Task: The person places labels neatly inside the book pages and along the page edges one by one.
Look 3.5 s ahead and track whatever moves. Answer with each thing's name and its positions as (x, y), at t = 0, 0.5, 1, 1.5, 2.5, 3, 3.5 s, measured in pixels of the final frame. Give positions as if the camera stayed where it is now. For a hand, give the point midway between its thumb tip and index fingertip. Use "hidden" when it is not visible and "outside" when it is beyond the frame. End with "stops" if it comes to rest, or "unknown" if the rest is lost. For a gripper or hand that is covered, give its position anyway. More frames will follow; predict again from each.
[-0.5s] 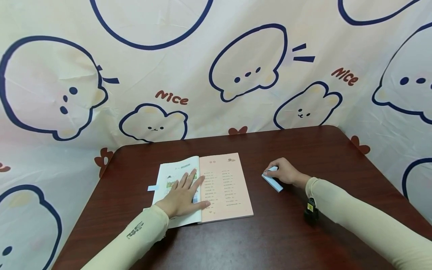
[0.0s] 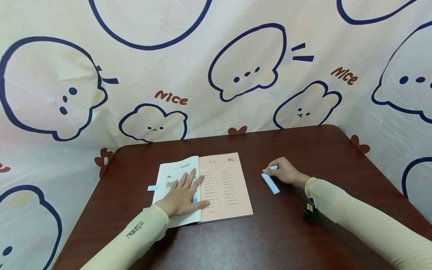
light blue sticky label pad: (271, 184) (272, 184) (270, 186) (270, 186) (262, 182) (259, 188) (263, 187)
light blue sticky label strip: (273, 169) (272, 171) (272, 170) (269, 170) (268, 167) (262, 168) (258, 167)

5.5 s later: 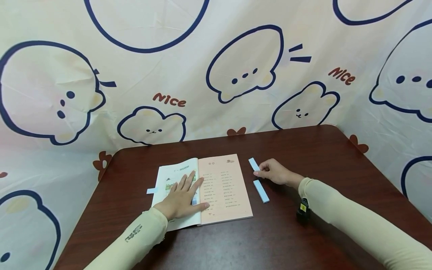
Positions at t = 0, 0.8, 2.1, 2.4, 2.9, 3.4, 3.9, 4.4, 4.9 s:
light blue sticky label strip: (254, 165) (258, 162) (261, 170) (263, 172) (260, 168) stops
right hand: (255, 176) (252, 167) (254, 164) (253, 165) (254, 165) (254, 169) (255, 169) stops

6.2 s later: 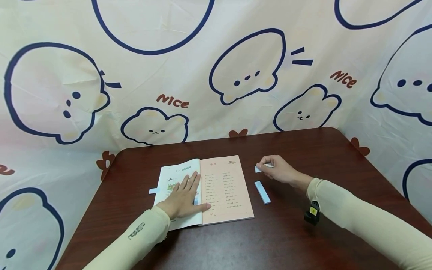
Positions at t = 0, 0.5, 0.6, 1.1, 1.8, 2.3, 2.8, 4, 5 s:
light blue sticky label strip: (259, 169) (260, 161) (260, 164) (255, 163) (251, 163) (249, 161) (244, 161) (241, 162) (236, 164)
right hand: (255, 169) (262, 166) (261, 167) (253, 167) (251, 166) (247, 163) (243, 164) (238, 165) (233, 166)

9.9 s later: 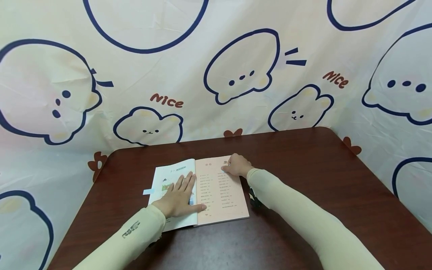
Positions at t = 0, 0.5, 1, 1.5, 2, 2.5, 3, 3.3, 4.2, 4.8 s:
right hand: (223, 169) (221, 169) (222, 170) (226, 170) (227, 170) (230, 169) (226, 166) (226, 165) (226, 162) (231, 165)

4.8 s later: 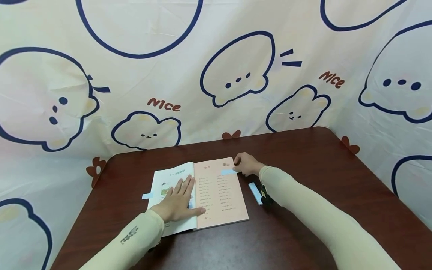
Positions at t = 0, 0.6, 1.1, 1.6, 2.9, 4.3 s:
right hand: (230, 167) (225, 167) (230, 168) (233, 166) (245, 169) (255, 191)

